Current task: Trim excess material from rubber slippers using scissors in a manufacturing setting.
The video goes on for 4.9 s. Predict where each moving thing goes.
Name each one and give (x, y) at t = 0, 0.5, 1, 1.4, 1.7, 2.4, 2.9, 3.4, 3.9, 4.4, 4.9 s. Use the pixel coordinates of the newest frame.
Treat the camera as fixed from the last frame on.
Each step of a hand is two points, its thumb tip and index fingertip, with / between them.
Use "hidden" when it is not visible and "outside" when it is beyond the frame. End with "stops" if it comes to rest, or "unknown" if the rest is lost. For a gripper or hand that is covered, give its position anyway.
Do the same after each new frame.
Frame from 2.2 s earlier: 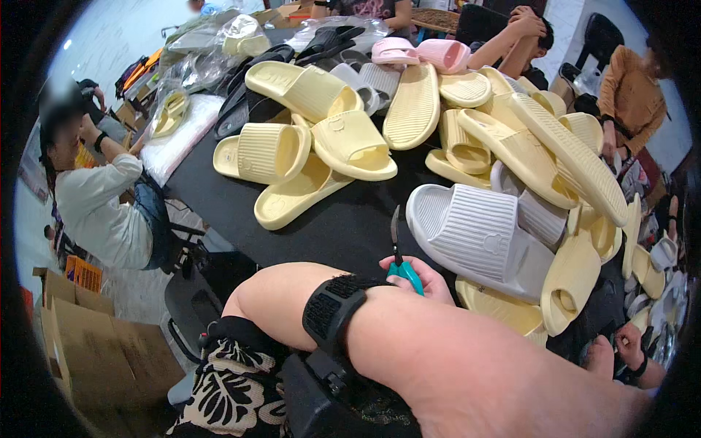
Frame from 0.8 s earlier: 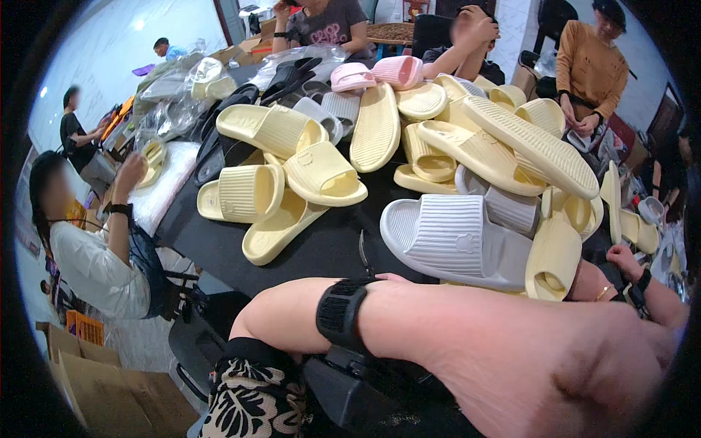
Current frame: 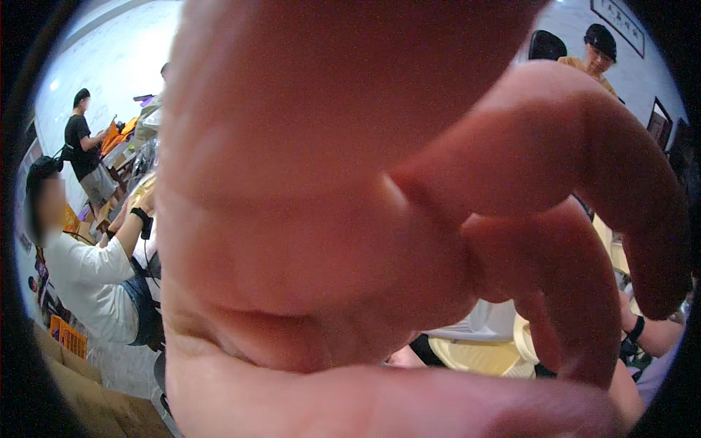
teal-handled scissors: (365, 318) (369, 327) (366, 338) (364, 338) (369, 333) (378, 326) (374, 327) stops
yellow ribbed slipper: (248, 237) (248, 237) (248, 237) (252, 236) (264, 265) (297, 286) (327, 290) stops
yellow ribbed slipper: (277, 268) (277, 268) (277, 268) (277, 268) (277, 268) (277, 268) (248, 231) (243, 199) (290, 228) (302, 226) (274, 217)
left hand: (468, 262)/(536, 98) (404, 209)/(398, 121) (237, 221)/(227, 201) (225, 225)/(225, 213) (233, 234)/(240, 224) (272, 259)/(274, 262) (243, 247)/(240, 250) (242, 235)/(248, 230) (297, 261)/(305, 248) (290, 254)/(300, 247) (284, 250)/(295, 240)
right hand: (362, 349)/(358, 332) (360, 340)/(355, 325) (356, 352)/(352, 338) (355, 354)/(351, 337) (359, 348)/(355, 332) (367, 338)/(364, 322) (364, 340)/(362, 323) (359, 342)/(360, 324) (358, 347)/(358, 325) (361, 341)/(363, 317) (355, 345)/(370, 311)

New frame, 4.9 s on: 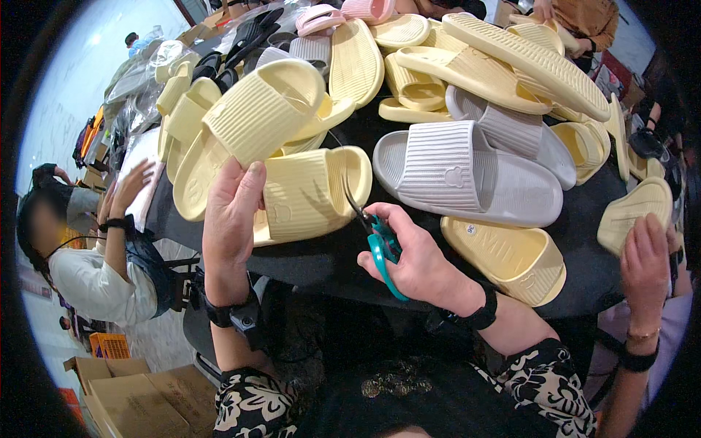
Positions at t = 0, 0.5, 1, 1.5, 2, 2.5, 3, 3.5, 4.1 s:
teal-handled scissors: (375, 232) (372, 232) (375, 229) (376, 229) (381, 219) (391, 211) (403, 202) (430, 185) (425, 185)
yellow ribbed slipper: (243, 134) (250, 130) (257, 126) (260, 129) (282, 136) (297, 146) (305, 147) (311, 147) (303, 137)
left hand: (255, 164)/(268, 150) (259, 170)/(265, 144) (261, 174)/(267, 149) (258, 170)/(275, 158) (285, 182)/(297, 174) (302, 201)/(311, 189) (309, 202)/(314, 193) (318, 208)/(314, 213) (307, 215)/(303, 210)
right hand: (360, 257)/(371, 212) (367, 252)/(378, 217) (369, 247)/(381, 215) (368, 246)/(378, 214) (372, 237)/(387, 201) (380, 227)/(392, 195) (387, 217)/(399, 190) (411, 195)/(420, 174) (407, 194)/(415, 174)

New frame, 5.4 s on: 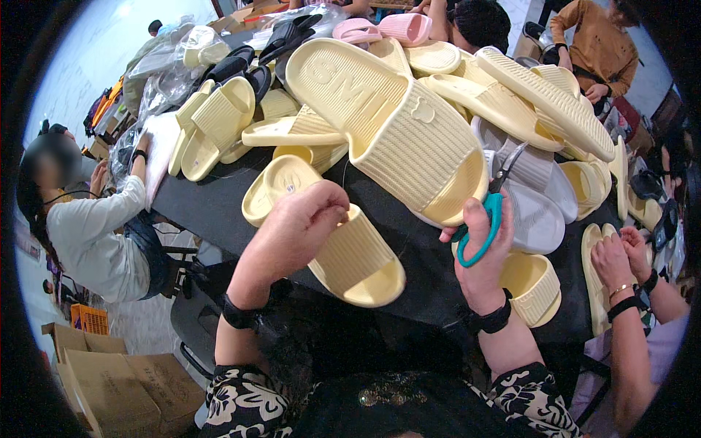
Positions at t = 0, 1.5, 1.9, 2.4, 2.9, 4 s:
teal-handled scissors: (492, 201) (373, 268) (368, 274) (373, 271) (433, 206) (406, 172)
yellow ribbed slipper: (389, 131) (345, 179) (344, 179) (344, 180) (334, 183) (320, 176)
left hand: (335, 210)/(339, 208) (304, 185)/(307, 192) (307, 186)/(308, 193) (306, 186)/(308, 192) (212, 146)/(228, 142) (354, 329)/(354, 315)
right hand: (472, 199)/(479, 182) (366, 287)/(354, 266) (364, 286)/(355, 288) (369, 275)/(361, 284) (421, 223)/(415, 205) (393, 180)/(407, 162)

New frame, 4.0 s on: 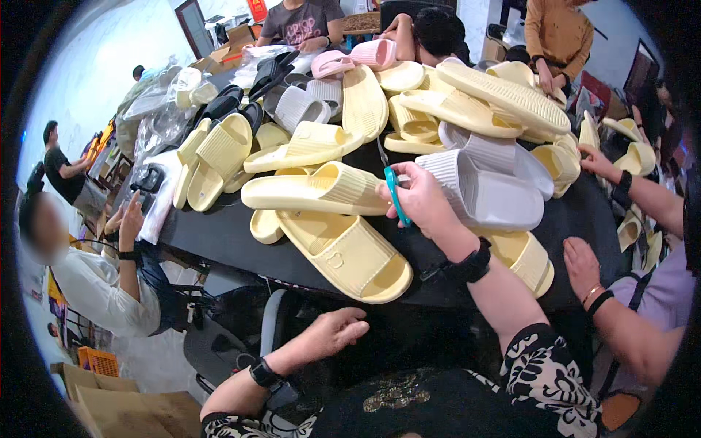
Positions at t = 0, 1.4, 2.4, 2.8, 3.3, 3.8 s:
teal-handled scissors: (390, 177) (384, 201) (413, 189) (406, 195) (413, 189) (415, 204)
yellow ribbed slipper: (337, 250) (226, 264) (254, 236) (289, 138) (411, 117) (408, 122)
yellow ribbed slipper: (318, 191) (334, 201) (337, 181) (339, 68) (417, 72) (418, 70)
left hand: (364, 324)/(363, 314) (170, 279)/(183, 266) (204, 236)/(223, 226) (237, 155)/(250, 146) (376, 128)/(367, 124) (396, 116)/(374, 102)
right hand: (379, 185)/(389, 170) (373, 214)/(385, 184) (394, 200)/(411, 172) (391, 212)/(402, 178) (397, 201)/(408, 171) (410, 217)/(403, 190)

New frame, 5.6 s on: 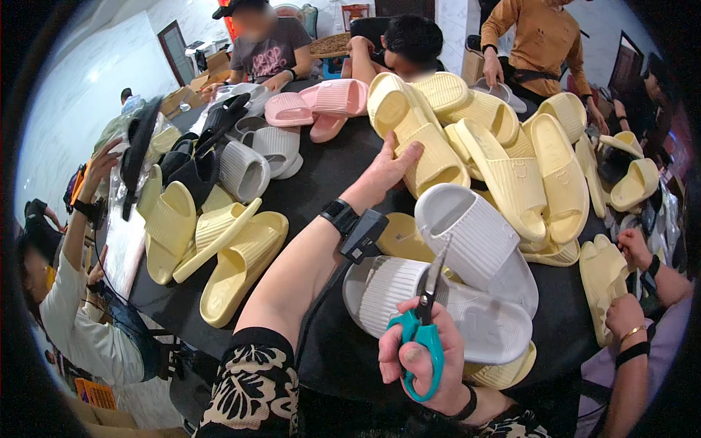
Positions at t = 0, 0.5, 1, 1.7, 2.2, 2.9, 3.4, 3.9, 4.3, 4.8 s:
teal-handled scissors: (419, 320) (392, 312) (412, 311) (413, 321) (452, 316) (406, 305) (285, 277) (356, 235) (384, 231) (364, 250)
yellow ribbed slipper: (430, 159) (398, 163) (451, 120) (447, 162) stops
yellow ribbed slipper: (400, 112) (357, 136) (400, 70) (408, 112) stops
yellow ribbed slipper: (219, 235) (219, 235) (219, 235) (219, 235) (219, 235) (219, 235) (220, 218) (300, 272) (303, 292) (313, 309)
pale grey ribbed slipper: (449, 310) (449, 310) (449, 310) (445, 319) (507, 295) (475, 309) stops
yellow slipper with size sticker: (465, 337) (465, 337) (465, 337) (465, 337) (477, 296) (427, 224) stops
left hand: (415, 143)/(389, 135) (389, 161)/(386, 162) (433, 107)/(421, 99) (375, 301)/(366, 250) (461, 294)/(465, 235) (329, 293)/(320, 251) (213, 245)/(199, 245) (299, 320)/(273, 310) (283, 334)/(276, 317) (134, 437)/(143, 421)
right hand: (402, 345)/(398, 302) (373, 330)/(376, 294) (389, 335)/(392, 296) (395, 343)/(400, 296) (449, 339)/(439, 282) (392, 319)/(390, 282) (272, 295)/(275, 266) (340, 239)/(343, 221) (365, 236)/(375, 216) (346, 256)/(354, 238)

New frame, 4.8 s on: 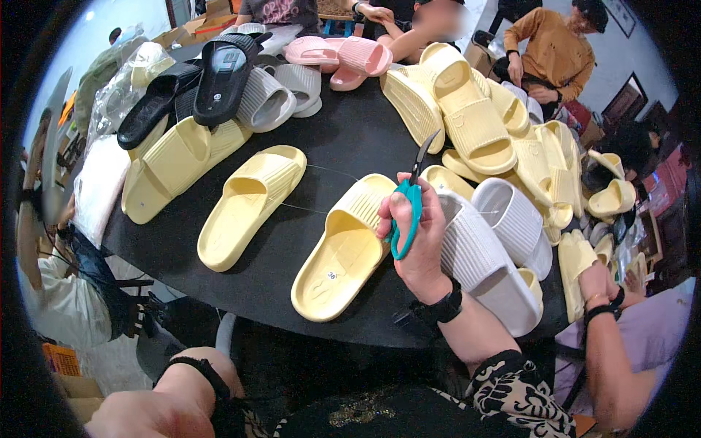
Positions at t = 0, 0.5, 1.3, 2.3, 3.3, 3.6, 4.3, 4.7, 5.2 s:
teal-handled scissors: (411, 191) (414, 195) (411, 187) (390, 183) (362, 207) (361, 207) (362, 215) (354, 223) (361, 218)
yellow ribbed slipper: (348, 246) (355, 246) (350, 253) (358, 253) (304, 225) stops
yellow ribbed slipper: (252, 207) (252, 207) (252, 207) (295, 208) (259, 159) (266, 162) (251, 154) (253, 153) (259, 152)
left hand: outside/(180, 412) (141, 428)/(147, 405) (106, 390)/(115, 361) (329, 231)/(314, 223) (257, 199)/(264, 186) (262, 203)/(270, 189) (248, 201)/(257, 178) (247, 200)/(257, 177) (253, 200)/(261, 178)
right hand: (397, 193)/(398, 179) (401, 197)/(401, 184) (403, 189)/(404, 172) (383, 194)/(396, 171) (353, 224)/(367, 189) (355, 223)/(368, 190) (350, 229)/(347, 209) (354, 227)/(333, 227) (363, 209)/(339, 222)

